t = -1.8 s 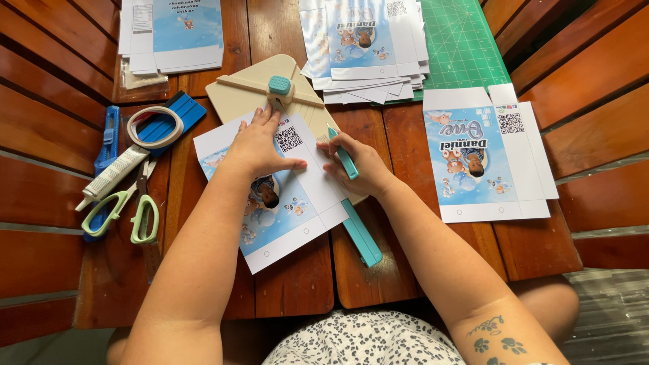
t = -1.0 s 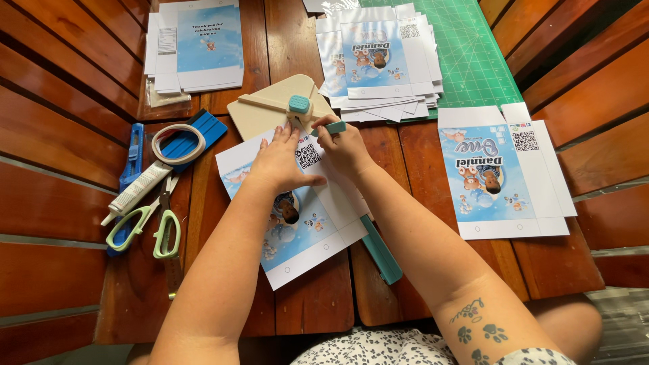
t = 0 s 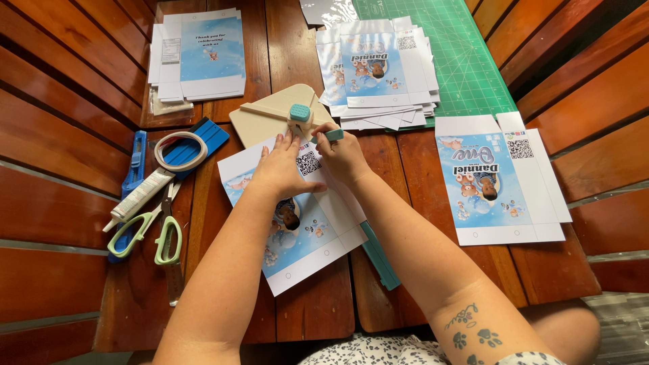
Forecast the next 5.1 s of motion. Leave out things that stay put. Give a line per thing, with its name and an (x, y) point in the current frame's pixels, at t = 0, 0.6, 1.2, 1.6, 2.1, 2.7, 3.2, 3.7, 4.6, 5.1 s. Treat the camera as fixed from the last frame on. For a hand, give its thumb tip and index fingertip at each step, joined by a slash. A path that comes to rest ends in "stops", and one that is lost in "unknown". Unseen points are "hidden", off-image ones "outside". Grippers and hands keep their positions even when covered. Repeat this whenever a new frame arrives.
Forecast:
teal scoring stylus: (331, 136) (329, 134) (347, 162) (374, 202) (390, 217) (391, 191) stops
blue and white printed box template: (294, 211) (293, 210) (293, 209) (293, 207) (292, 207) (320, 211) stops
left hand: (328, 189)/(298, 136) (328, 188)/(298, 136) (327, 186)/(298, 136) (328, 185)/(298, 135) (328, 185)/(299, 135) (347, 180)/(314, 136) (325, 180)/(303, 142) (323, 179)/(303, 145) (322, 180)/(303, 146) (332, 193)/(303, 148)
right hand: (319, 135)/(313, 135) (318, 133)/(313, 135) (335, 160)/(331, 163) (361, 198)/(354, 200) (379, 214)/(371, 219) (366, 201)/(385, 189) (368, 201)/(392, 191) stops

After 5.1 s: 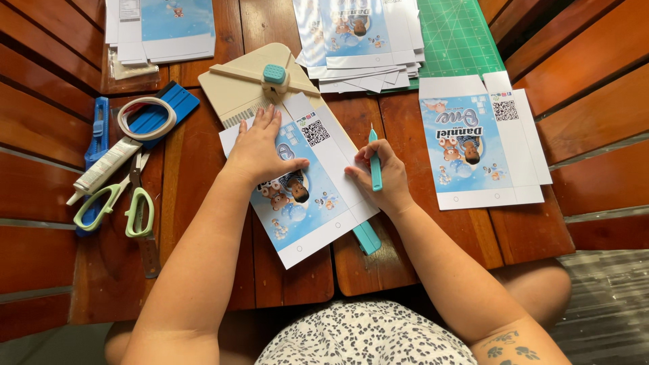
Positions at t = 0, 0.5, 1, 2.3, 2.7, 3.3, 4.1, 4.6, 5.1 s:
teal scoring stylus: (374, 160) (375, 160) (383, 143) (313, 116) (318, 119) (349, 167) (400, 218) (387, 183) (344, 162)
blue and white printed box template: (300, 177) (300, 177) (300, 178) (299, 181) (300, 182) (300, 179) (301, 177) (291, 181) (265, 178)
left hand: (310, 162)/(279, 114) (312, 163)/(279, 114) (313, 164)/(279, 114) (313, 165)/(278, 114) (312, 165)/(278, 114) (312, 162)/(278, 113) (314, 163)/(279, 113) (345, 194)/(348, 155) (309, 147)/(286, 112)
right hand: (346, 169)/(370, 160) (346, 168)/(371, 159) (361, 137)/(376, 135) (301, 114)/(295, 113) (305, 117)/(299, 118) (335, 164)/(328, 164) (384, 216)/(375, 222) (373, 191)/(375, 180) (334, 169)/(330, 153)

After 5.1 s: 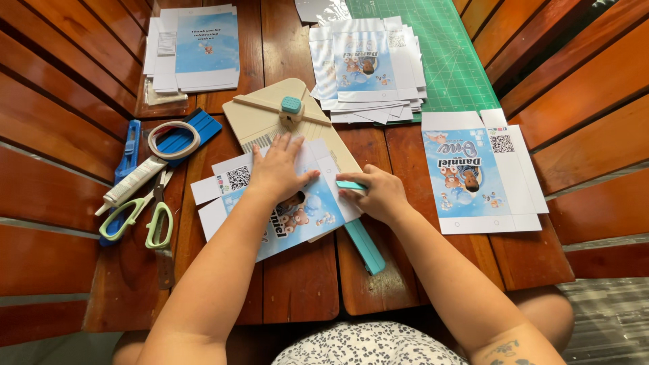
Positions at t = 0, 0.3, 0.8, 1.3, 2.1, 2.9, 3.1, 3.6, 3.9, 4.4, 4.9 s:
teal scoring stylus: (352, 186) (343, 175) (340, 173) (341, 174) (340, 173) (341, 174) (341, 173) (340, 173) (341, 173) (347, 159) (326, 120)
blue and white printed box template: (279, 198) (271, 188) stops
left hand: (321, 170)/(300, 138) (316, 171)/(290, 133) stops
right hand: (343, 191)/(339, 176) (335, 178)/(329, 165) (334, 176)/(327, 161) (338, 176)/(329, 160) (339, 175)/(329, 159) (339, 175)/(328, 160) (339, 174)/(328, 160) (340, 175)/(329, 160) (341, 175)/(329, 160) (343, 156)/(336, 148) (311, 119)/(309, 119)

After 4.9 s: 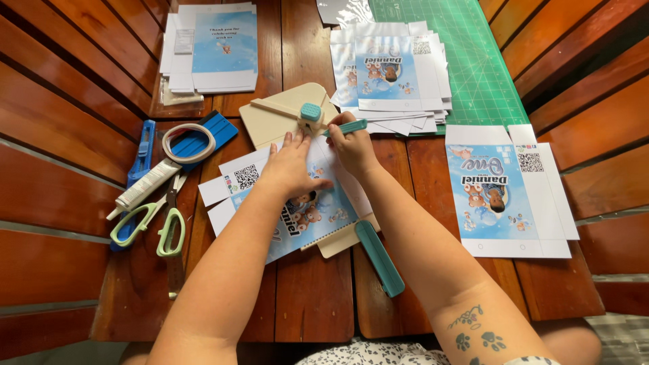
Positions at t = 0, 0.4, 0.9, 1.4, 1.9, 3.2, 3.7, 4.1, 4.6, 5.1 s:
teal scoring stylus: (347, 128) (340, 131) (339, 133) (342, 140) (370, 187) (451, 131) (420, 119) (534, 142) (535, 130) (558, 116)
blue and white printed box template: (286, 199) (283, 198) (281, 198) (281, 197) (281, 199) (367, 131) (403, 69) (397, 58) stops
left hand: (335, 186)/(309, 135) (337, 185)/(309, 135) (336, 184)/(312, 136) (337, 183)/(310, 136) (338, 183)/(310, 136) (321, 155)/(289, 122) (330, 170)/(312, 142) (333, 171)/(313, 152) stops
right hand: (331, 126)/(328, 126) (325, 131)/(324, 130) (323, 132)/(322, 131) (327, 140)/(328, 142) (352, 186)/(351, 188) (428, 141)/(429, 142) (412, 105)/(410, 113) (505, 157)/(534, 154) (496, 158)/(531, 140) (548, 135)/(555, 131)

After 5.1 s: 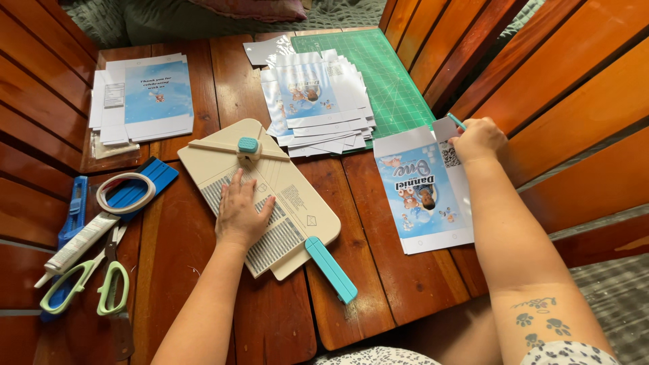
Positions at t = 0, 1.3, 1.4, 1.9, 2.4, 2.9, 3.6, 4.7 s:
teal scoring stylus: (457, 123) (521, 78) (523, 72) (329, 210) (314, 196) stops
blue and white printed box template: (429, 188) (410, 157) (392, 145) (252, 232) (236, 233) stops
left hand: (274, 197)/(254, 185) (283, 197)/(266, 175) (279, 198)/(277, 174) (197, 206)/(181, 186) (282, 218)/(255, 180) stops
right hand: (454, 139)/(458, 135) (471, 102)/(487, 89) (466, 96)/(480, 76) (306, 227)/(312, 209) (307, 209)/(303, 190) stops

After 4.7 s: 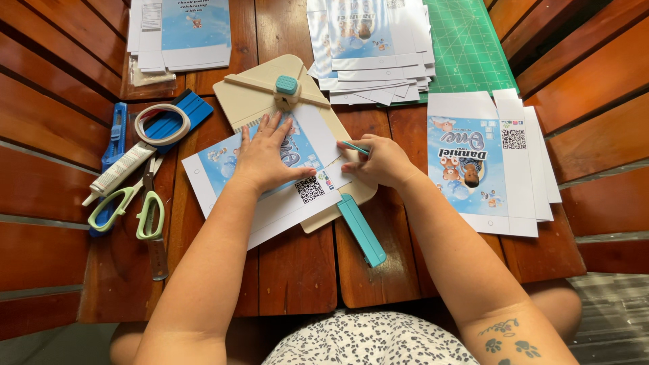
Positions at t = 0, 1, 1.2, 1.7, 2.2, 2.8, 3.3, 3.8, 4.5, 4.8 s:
teal scoring stylus: (356, 148) (356, 148) (356, 148) (356, 148) (357, 104) (316, 107) (314, 106) (314, 102) (316, 107) (318, 113)
right hand: (342, 168)/(340, 146) (343, 167)/(341, 145) (343, 167)/(341, 145) (342, 168)/(340, 146) (353, 82)/(329, 105) (302, 102)/(298, 105) (300, 103)/(298, 104) (302, 100)/(297, 104) (305, 104)/(300, 108) (308, 111)/(304, 115)

